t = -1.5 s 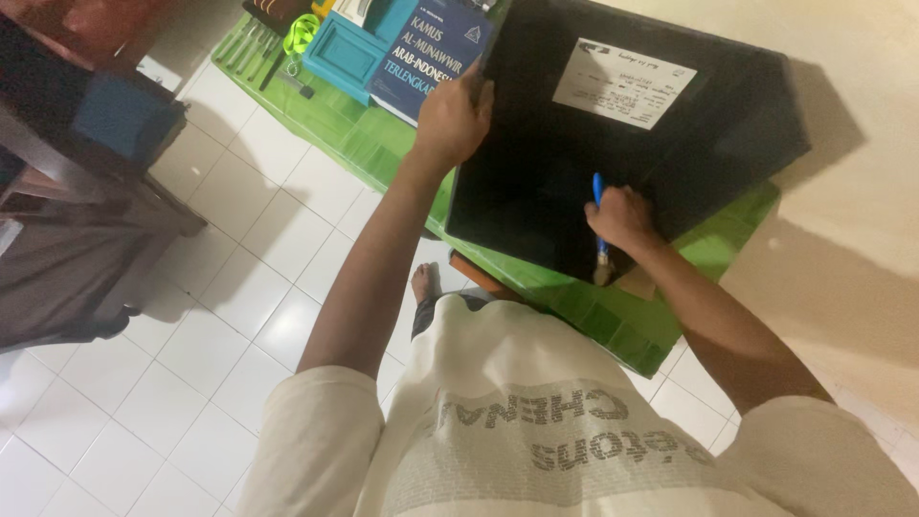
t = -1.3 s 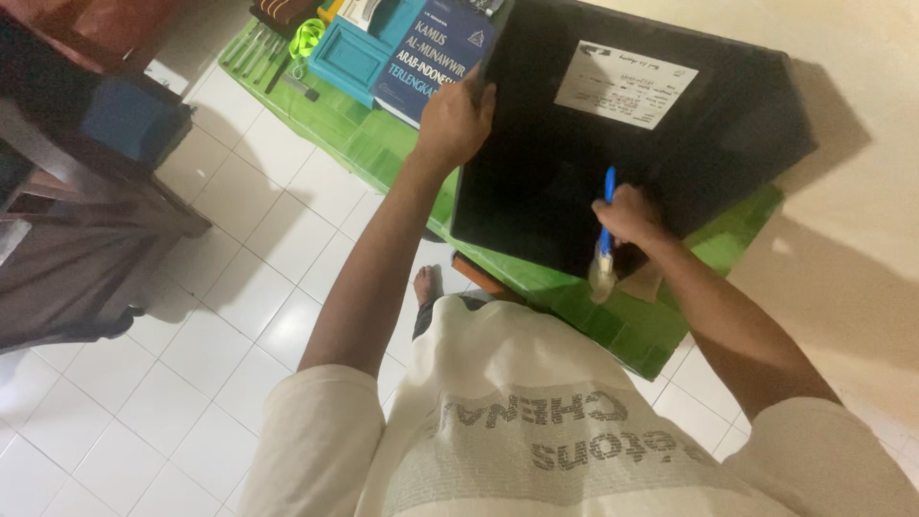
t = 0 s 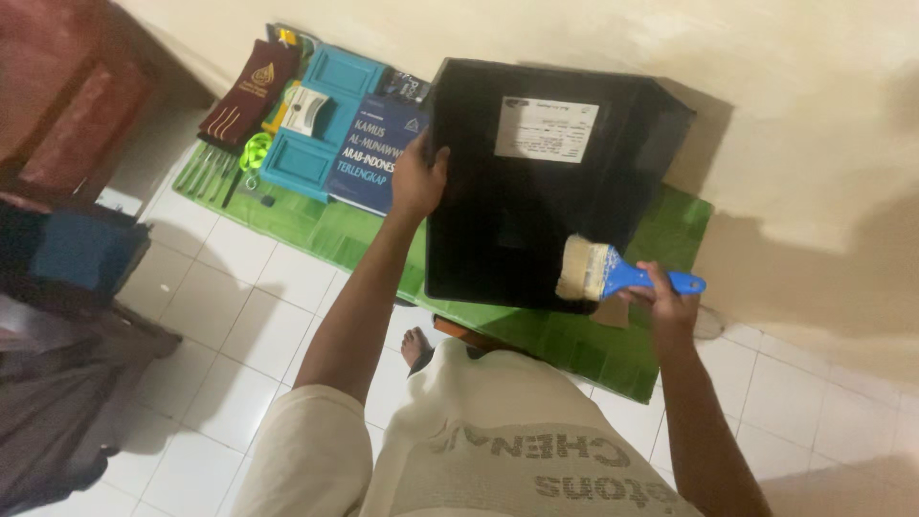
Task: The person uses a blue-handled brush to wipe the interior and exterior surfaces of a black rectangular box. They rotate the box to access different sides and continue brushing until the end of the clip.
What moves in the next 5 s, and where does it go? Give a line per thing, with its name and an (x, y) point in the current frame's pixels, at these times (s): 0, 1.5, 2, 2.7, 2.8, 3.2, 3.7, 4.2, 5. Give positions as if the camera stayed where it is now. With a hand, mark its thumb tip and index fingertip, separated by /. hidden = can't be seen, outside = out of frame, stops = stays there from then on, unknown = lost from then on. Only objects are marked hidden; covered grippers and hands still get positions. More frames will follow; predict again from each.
black rectangular box with white label: (546, 184) (523, 248) (531, 249) (535, 246) (535, 249) (539, 249) (543, 247) (534, 260) (533, 225)
left hand: (444, 149)/(431, 122) (445, 229)/(433, 199) (551, 307)/(554, 267) (453, 280)/(433, 247) (448, 284)/(435, 254) (450, 273)/(441, 260) (453, 271)/(442, 261) (458, 271)/(442, 260) (475, 301)/(438, 277)
right hand: (655, 266)/(647, 266) (604, 281)/(616, 287) (611, 283)/(622, 287) (613, 281)/(621, 279) (614, 280)/(624, 276) (616, 279)/(624, 276) (618, 279)/(626, 277) (614, 262)/(632, 285) (611, 255)/(629, 273)

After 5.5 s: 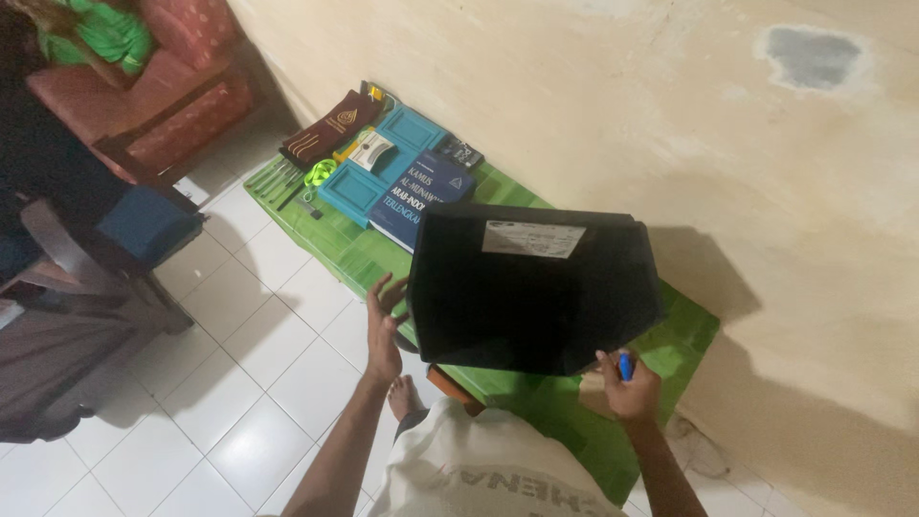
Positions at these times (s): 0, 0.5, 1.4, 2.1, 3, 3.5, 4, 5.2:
black rectangular box with white label: (528, 290) (528, 287) (518, 282) (509, 284) (487, 256) (490, 265) (504, 244) (487, 257)
blue-handled paintbrush: (626, 366) (708, 380) (477, 201) (467, 213) (518, 216) (526, 234) (509, 256) (554, 204)
left hand: (396, 317)/(394, 277) (435, 291)/(408, 239) (390, 309)/(402, 198) (376, 307)/(400, 199) (398, 300)/(382, 240) (394, 273)/(400, 235) (383, 271)/(400, 230) (383, 275)/(402, 237)
right hand: (602, 354)/(615, 367) (721, 339)/(697, 341) (515, 168)/(500, 188) (503, 181)/(492, 199) (542, 220)/(540, 220) (549, 236)/(546, 236) (531, 252)/(530, 256) (574, 197)/(570, 204)

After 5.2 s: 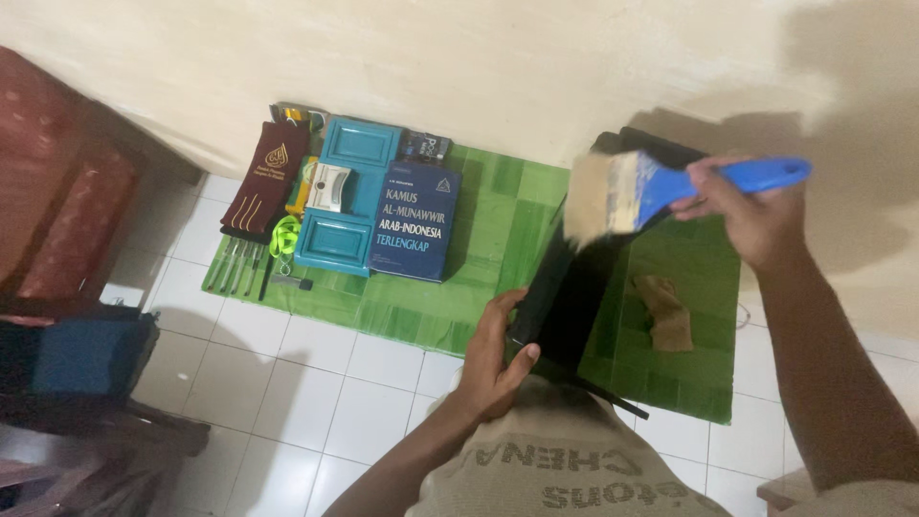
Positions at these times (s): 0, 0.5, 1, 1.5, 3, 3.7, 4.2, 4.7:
black rectangular box with white label: (592, 261) (594, 261) (593, 259) (619, 248) (587, 272) (587, 272) (587, 272) (469, 286)
blue-handled paintbrush: (671, 187) (649, 216) (679, 179) (753, 149) hidden hidden hidden (697, 313)
left hand: (535, 344)/(520, 290) (533, 340)/(517, 288) (537, 339)/(523, 288) (517, 298)/(519, 255) (478, 268)/(453, 216) unknown
right hand: (698, 173)/(690, 180) (676, 199)/(667, 204) (711, 155)/(708, 163) (774, 157)/(765, 156) (610, 288)/(609, 274) (451, 442)/(441, 419) (474, 390)/(467, 365) (697, 330)/(719, 317)

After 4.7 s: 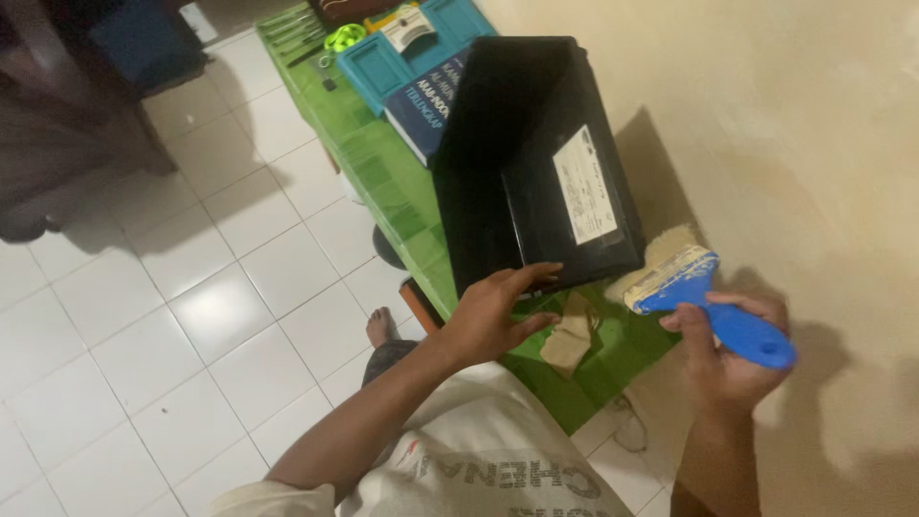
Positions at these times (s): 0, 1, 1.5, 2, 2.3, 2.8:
black rectangular box with white label: (528, 169) (535, 160) (506, 167) (501, 155) stops
blue-handled paintbrush: (699, 294) (706, 322) (683, 314) (599, 294) (599, 295) (604, 259)
left hand: (554, 321)/(556, 261) (529, 292)/(549, 274) (398, 256)/(409, 236) (497, 288)/(482, 268) (495, 285)/(471, 285) (488, 282)/(468, 291)
right hand: (688, 306)/(713, 311) (726, 342)/(736, 352) (729, 329)/(717, 319) (611, 302)/(621, 289) (608, 297)/(622, 291) (616, 262)/(612, 253)

